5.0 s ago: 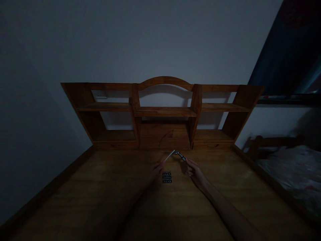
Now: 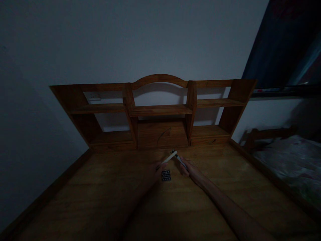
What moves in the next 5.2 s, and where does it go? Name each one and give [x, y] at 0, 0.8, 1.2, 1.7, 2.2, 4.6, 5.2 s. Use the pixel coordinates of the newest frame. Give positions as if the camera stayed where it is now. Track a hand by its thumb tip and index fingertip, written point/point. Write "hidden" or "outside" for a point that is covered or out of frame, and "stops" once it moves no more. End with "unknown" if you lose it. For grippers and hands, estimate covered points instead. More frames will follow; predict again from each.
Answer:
white toothbrush: [167, 160] [166, 159] [165, 158] [166, 159] [161, 156] [162, 156] [157, 153]
left hand: [166, 163]/[166, 168] [164, 162]/[164, 165] [164, 161]/[164, 164] [164, 161]/[163, 163] [161, 159]/[162, 161] [162, 159]/[164, 163] [160, 156]/[161, 159]

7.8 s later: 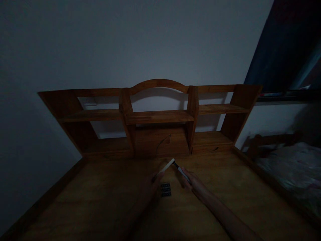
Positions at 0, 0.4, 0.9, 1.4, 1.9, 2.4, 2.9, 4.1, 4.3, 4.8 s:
white toothbrush: [163, 170] [164, 170] [164, 171] [155, 164] [156, 165] [160, 167] [155, 164] [158, 165] [158, 166] [163, 170]

